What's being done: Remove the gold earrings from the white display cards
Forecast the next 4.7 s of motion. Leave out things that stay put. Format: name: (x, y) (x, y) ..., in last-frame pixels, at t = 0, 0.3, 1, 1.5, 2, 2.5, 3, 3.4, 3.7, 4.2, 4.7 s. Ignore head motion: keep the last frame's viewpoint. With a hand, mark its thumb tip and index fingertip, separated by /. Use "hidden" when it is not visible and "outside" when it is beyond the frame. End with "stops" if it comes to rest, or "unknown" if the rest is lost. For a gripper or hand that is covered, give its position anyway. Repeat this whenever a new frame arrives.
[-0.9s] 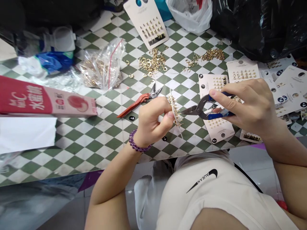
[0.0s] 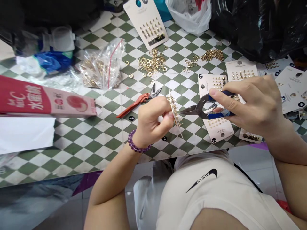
blue-handled pliers: (205, 107) (202, 107) (205, 105) (196, 128) (195, 130) (195, 130) (195, 130) (209, 114) (207, 112) stops
right hand: (215, 106)/(211, 92) (213, 105)/(207, 91) (213, 112)/(211, 91) (200, 138)/(185, 136) (202, 140)/(186, 139) (199, 141)/(191, 144) (194, 143)/(185, 124) (210, 123)/(208, 104) (208, 122)/(206, 101) (208, 121)/(207, 101) (208, 121)/(208, 103)

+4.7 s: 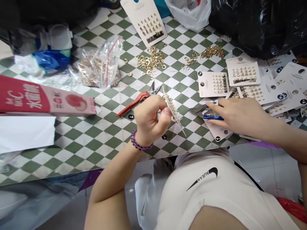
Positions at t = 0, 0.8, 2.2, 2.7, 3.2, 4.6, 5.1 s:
white earring display card: (174, 111) (174, 111) hidden (166, 117) hidden (175, 114) (174, 113)
blue-handled pliers: (207, 110) (203, 108) (206, 111) (202, 107) (206, 37) (171, 50) (171, 50)
white plastic bag: (189, 12) (189, 12) (189, 12) (189, 12) (189, 12) (189, 12) outside
right hand: (208, 119)/(208, 101) (214, 118)/(207, 92) (212, 117)/(206, 99) (207, 114)/(200, 93) (200, 52)/(199, 38) (165, 37)/(163, 29) outside

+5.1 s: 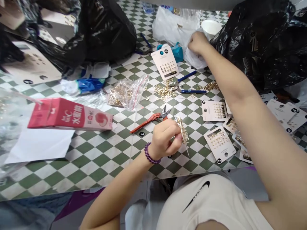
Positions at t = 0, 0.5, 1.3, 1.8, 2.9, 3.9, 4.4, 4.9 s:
white plastic bag: (189, 40) (190, 45) (191, 48) (193, 49) (194, 59) (194, 63) (192, 63) (193, 60)
right hand: (184, 48)/(189, 48) (195, 58)/(197, 32) unknown

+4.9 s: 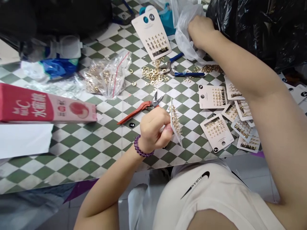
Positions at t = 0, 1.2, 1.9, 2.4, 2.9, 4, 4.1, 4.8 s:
white earring display card: (176, 122) (179, 124) (182, 128) (182, 129) (183, 127) stops
white plastic bag: (189, 32) (189, 34) (198, 43) stops
left hand: (170, 123)/(172, 130) (171, 127)/(173, 134) (178, 131)/(177, 138) (182, 134)/(180, 140) (182, 135)/(181, 140) (185, 135)/(182, 141) (186, 135)/(181, 141) (183, 135)/(182, 142)
right hand: (181, 41)/(196, 33) (184, 38)/(200, 37) (191, 135)/(192, 133) (189, 138)/(188, 134) (187, 139)/(183, 136) (190, 140)/(186, 138) (190, 140)/(186, 138) (193, 140)/(192, 140)

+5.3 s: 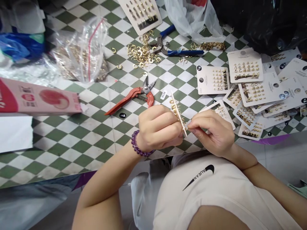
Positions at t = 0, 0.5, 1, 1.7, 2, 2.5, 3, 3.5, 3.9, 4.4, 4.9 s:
white earring display card: (179, 115) (179, 118) (181, 118) (188, 118) (180, 119) (184, 123) (183, 124) (183, 124) (183, 122) stops
left hand: (181, 126)/(181, 131) (181, 130)/(178, 132) (182, 133)/(178, 132) (185, 125)/(189, 120) (181, 124)/(180, 126) (183, 128)/(181, 132) (182, 127)/(181, 133) (183, 127)/(181, 132) stops
right hand: (193, 128)/(187, 130) (191, 133)/(187, 132) (189, 133)/(188, 134) (191, 134)/(189, 135) (195, 130)/(193, 130) (192, 128)/(196, 123) (191, 132)/(197, 122) (191, 131)/(197, 122) (192, 129)/(197, 123) (192, 127)/(199, 120) (193, 127)/(207, 126)

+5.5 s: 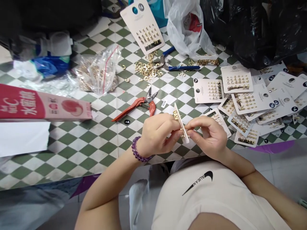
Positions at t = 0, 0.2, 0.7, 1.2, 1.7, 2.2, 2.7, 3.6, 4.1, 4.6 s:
white earring display card: (181, 123) (182, 123) (182, 125) (182, 124) (180, 124) (181, 126) (181, 126) (181, 121) (197, 110) (197, 117)
red-handled cutters: (140, 102) (140, 102) (140, 102) (140, 102) (140, 102) (140, 102) (140, 102) (140, 102) (152, 111) (152, 111)
left hand: (182, 130)/(179, 133) (181, 130)/(179, 132) (178, 131)/(179, 139) (180, 128)/(179, 137) (177, 131)/(172, 141) (177, 132)/(175, 142) (179, 131)/(176, 141) (177, 125)/(180, 130) (156, 83)/(160, 77) (157, 80)/(156, 78)
right hand: (188, 133)/(190, 130) (189, 129)/(188, 130) (187, 131)/(189, 133) (186, 133)/(185, 133) (185, 132)/(185, 131) (184, 135)/(186, 136) (187, 132)/(187, 136) (191, 132)/(188, 125) (210, 111)/(212, 98) (213, 111)/(211, 101)

